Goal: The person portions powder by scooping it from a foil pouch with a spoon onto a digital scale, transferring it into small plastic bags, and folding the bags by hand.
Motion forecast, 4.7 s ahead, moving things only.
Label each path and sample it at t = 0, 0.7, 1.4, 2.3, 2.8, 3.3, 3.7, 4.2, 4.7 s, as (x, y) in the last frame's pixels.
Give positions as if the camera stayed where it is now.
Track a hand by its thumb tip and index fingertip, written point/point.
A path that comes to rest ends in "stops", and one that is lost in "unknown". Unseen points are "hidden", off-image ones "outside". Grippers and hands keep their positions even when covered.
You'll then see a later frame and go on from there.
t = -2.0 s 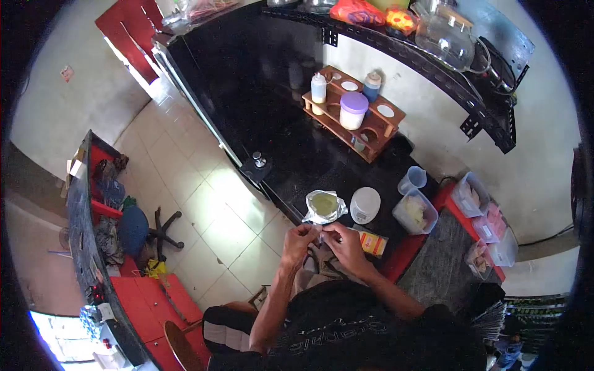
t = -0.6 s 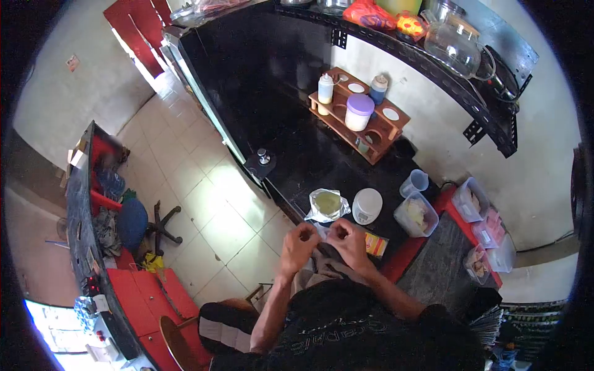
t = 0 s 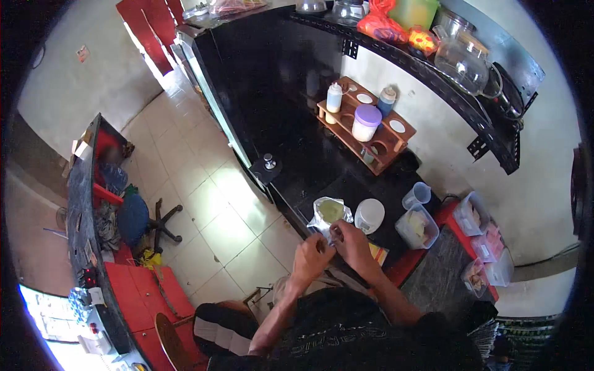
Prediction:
small clear plastic bag: (329, 240) (309, 220) (314, 231) (321, 250) (324, 243) (314, 248) (317, 241) (313, 231) (313, 226)
left hand: (332, 245)/(325, 245) (316, 231)/(308, 207) (322, 241)/(311, 219) (327, 258)/(324, 245) (331, 249)/(327, 238) (320, 254)/(315, 240) (321, 247)/(317, 236) (321, 236)/(312, 224) (324, 230)/(312, 218)
right hand: (332, 235)/(335, 229) (314, 227)/(303, 217) (320, 227)/(320, 220) (331, 261)/(324, 250) (334, 250)/(326, 242) (325, 252)/(318, 243) (328, 242)/(322, 236) (336, 212)/(333, 209) (331, 207)/(331, 204)

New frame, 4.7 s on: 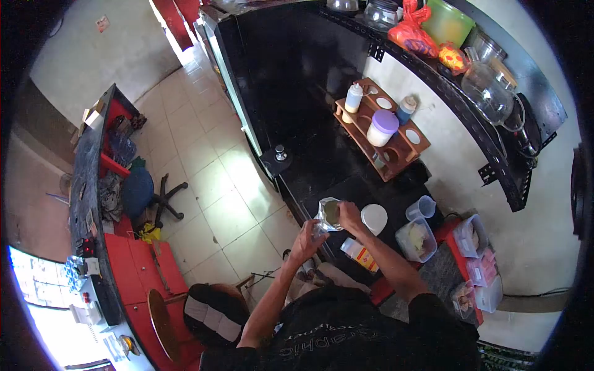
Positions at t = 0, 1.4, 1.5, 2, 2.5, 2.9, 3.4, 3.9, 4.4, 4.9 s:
small clear plastic bag: (317, 230) (329, 215) (333, 215) (329, 215) (307, 225) (315, 233) (322, 221) (328, 218) (334, 216) (313, 227)
white plastic spoon: hidden (345, 206) (346, 207) (354, 195) (344, 208) (339, 216) (345, 210) (344, 208) (346, 208) hidden
left hand: (327, 236)/(317, 222) (338, 218)/(332, 205) (341, 218)/(335, 205) (336, 218)/(327, 205) (315, 229)/(305, 219) (323, 236)/(311, 226) (328, 225)/(319, 212) (335, 222)/(327, 207) (340, 224)/(332, 208) (323, 232)/(312, 221)
right hand: (338, 212)/(338, 210) (359, 199)/(356, 202) (357, 202)/(355, 202) (369, 192)/(368, 192) (337, 212)/(337, 210) (344, 215)/(343, 213) (360, 205)/(355, 207) (359, 202)/(354, 205) (358, 210)/(356, 205) (346, 216)/(346, 215)

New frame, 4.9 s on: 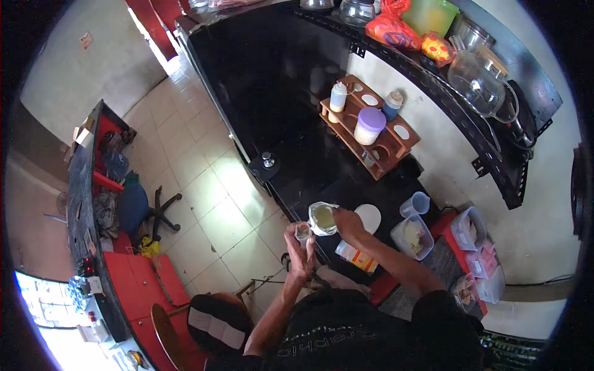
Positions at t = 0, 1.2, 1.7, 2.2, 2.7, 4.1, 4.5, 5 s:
small clear plastic bag: (302, 233) (312, 231) (317, 219) (324, 218) (304, 219) (371, 218) (373, 224) (373, 224)
left hand: (312, 237)/(300, 226) (319, 234)/(308, 222) (325, 224)/(315, 211) (332, 224)/(322, 209) (314, 221)/(303, 211) (270, 284)/(271, 284) (276, 315)/(274, 314) (269, 305)/(275, 305)
right hand: (336, 218)/(336, 217) (349, 208)/(345, 208) (351, 201)/(346, 204) (342, 216)/(336, 209) (352, 201)/(350, 198) (379, 213)/(381, 211) (393, 217)/(394, 215) (396, 224)/(393, 225)

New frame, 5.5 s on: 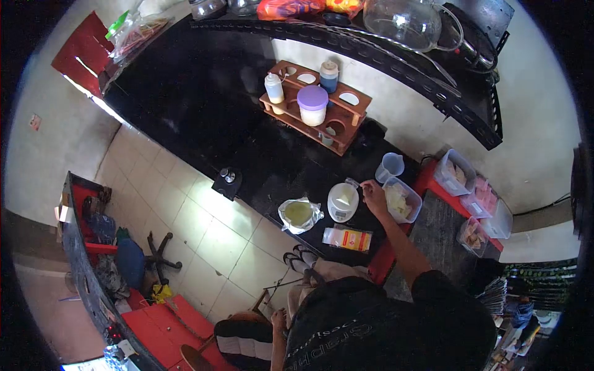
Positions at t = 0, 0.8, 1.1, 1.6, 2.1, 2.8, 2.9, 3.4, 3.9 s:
small clear plastic bag: (345, 195) (346, 197) (344, 197) (345, 188) (283, 227) (282, 241) (285, 251) (274, 252) (280, 261)
left hand: (280, 308)/(284, 308) (275, 303)/(281, 303) (272, 299)/(277, 298) (270, 286)/(271, 284) (300, 235)/(278, 213) (295, 246)/(283, 233) (297, 254)/(287, 242) (283, 252)/(275, 242) (287, 262)/(279, 253)
right hand: (363, 185)/(362, 185) (352, 189)/(355, 184) (348, 187)/(351, 183) (344, 186)/(347, 183) (289, 226)/(290, 221) (290, 242)/(291, 236) (296, 247)/(299, 242) (298, 201)/(302, 197) (301, 204)/(305, 201)

